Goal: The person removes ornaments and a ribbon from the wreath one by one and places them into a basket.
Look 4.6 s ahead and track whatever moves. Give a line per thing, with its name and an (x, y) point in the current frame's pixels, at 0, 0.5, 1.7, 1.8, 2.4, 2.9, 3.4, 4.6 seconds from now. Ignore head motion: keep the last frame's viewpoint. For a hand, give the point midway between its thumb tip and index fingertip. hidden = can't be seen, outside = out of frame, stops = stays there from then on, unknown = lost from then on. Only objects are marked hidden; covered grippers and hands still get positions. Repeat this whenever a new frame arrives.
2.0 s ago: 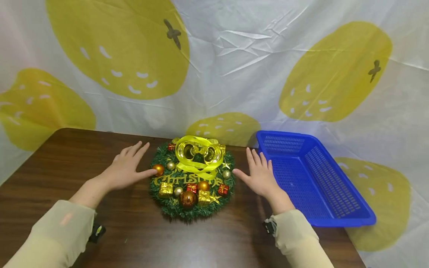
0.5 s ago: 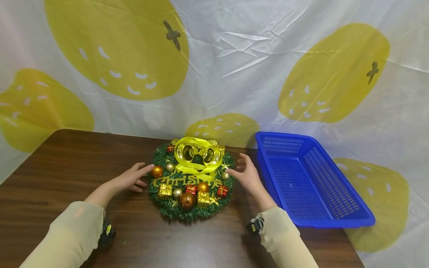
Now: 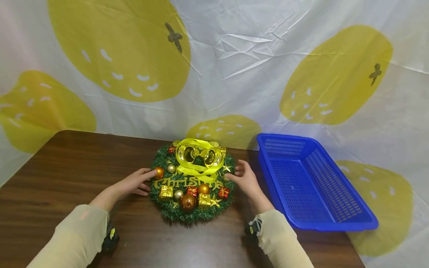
small pale gold ball ornament: (227, 177) (228, 177) (230, 174) (231, 173) (231, 169) (235, 162) (241, 155) (272, 144)
right hand: (234, 165) (229, 170) (230, 171) (231, 171) (232, 166) (235, 161) (241, 154) (270, 142)

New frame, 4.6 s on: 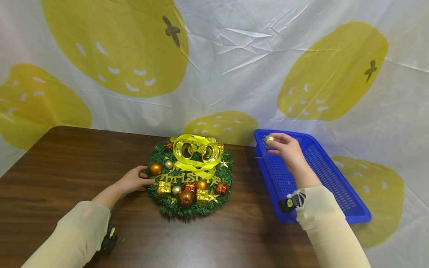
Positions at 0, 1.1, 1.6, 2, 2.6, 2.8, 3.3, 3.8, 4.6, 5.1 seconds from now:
small pale gold ball ornament: (269, 140) (289, 156) (275, 175) hidden hidden hidden hidden hidden hidden hidden
right hand: (267, 139) (284, 155) (287, 162) (282, 151) (265, 144) (259, 144) (243, 150) (227, 160) (208, 173) (204, 178)

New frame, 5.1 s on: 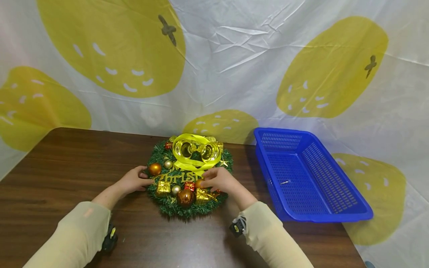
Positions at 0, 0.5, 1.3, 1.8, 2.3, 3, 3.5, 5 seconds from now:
orange ball ornament: (200, 184) (201, 184) (204, 178) (211, 170) (225, 157) (250, 144) (273, 141) (295, 162)
right hand: (204, 177) (203, 179) (207, 172) (213, 165) (227, 153) (251, 139) (273, 137) (291, 157)

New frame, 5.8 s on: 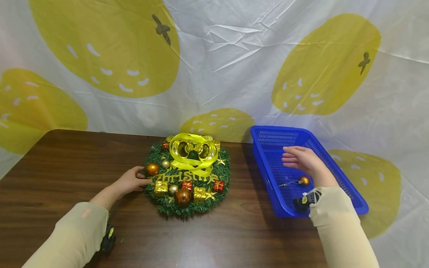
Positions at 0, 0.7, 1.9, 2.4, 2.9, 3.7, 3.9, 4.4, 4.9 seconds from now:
large shiny bronze ball ornament: (182, 197) (182, 197) (182, 197) (182, 197) (182, 197) (182, 193) (183, 190) (187, 186) (197, 175)
right hand: (282, 148) (250, 143) (203, 169) (191, 180) (185, 188) (186, 190) (187, 187) (190, 184) (199, 171)

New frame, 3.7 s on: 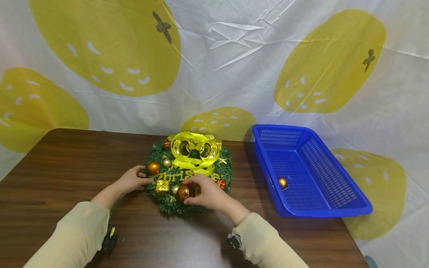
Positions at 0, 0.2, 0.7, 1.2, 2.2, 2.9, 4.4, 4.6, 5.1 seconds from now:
large shiny bronze ball ornament: (184, 192) (184, 189) (188, 186) (198, 174) (228, 155) (257, 146) (289, 153) (289, 157) (279, 180)
right hand: (188, 189) (189, 187) (191, 183) (200, 170) (228, 153) (256, 144) (286, 150) (287, 155) (287, 161)

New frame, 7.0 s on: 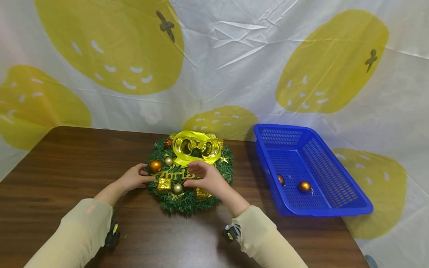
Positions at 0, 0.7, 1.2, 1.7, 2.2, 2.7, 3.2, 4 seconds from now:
small pale gold ball ornament: (178, 188) (178, 188) (177, 189) (177, 184) (181, 177) (187, 171) (195, 166) (211, 159)
right hand: (190, 172) (181, 181) (180, 185) (180, 183) (184, 175) (190, 169) (196, 165) (212, 157)

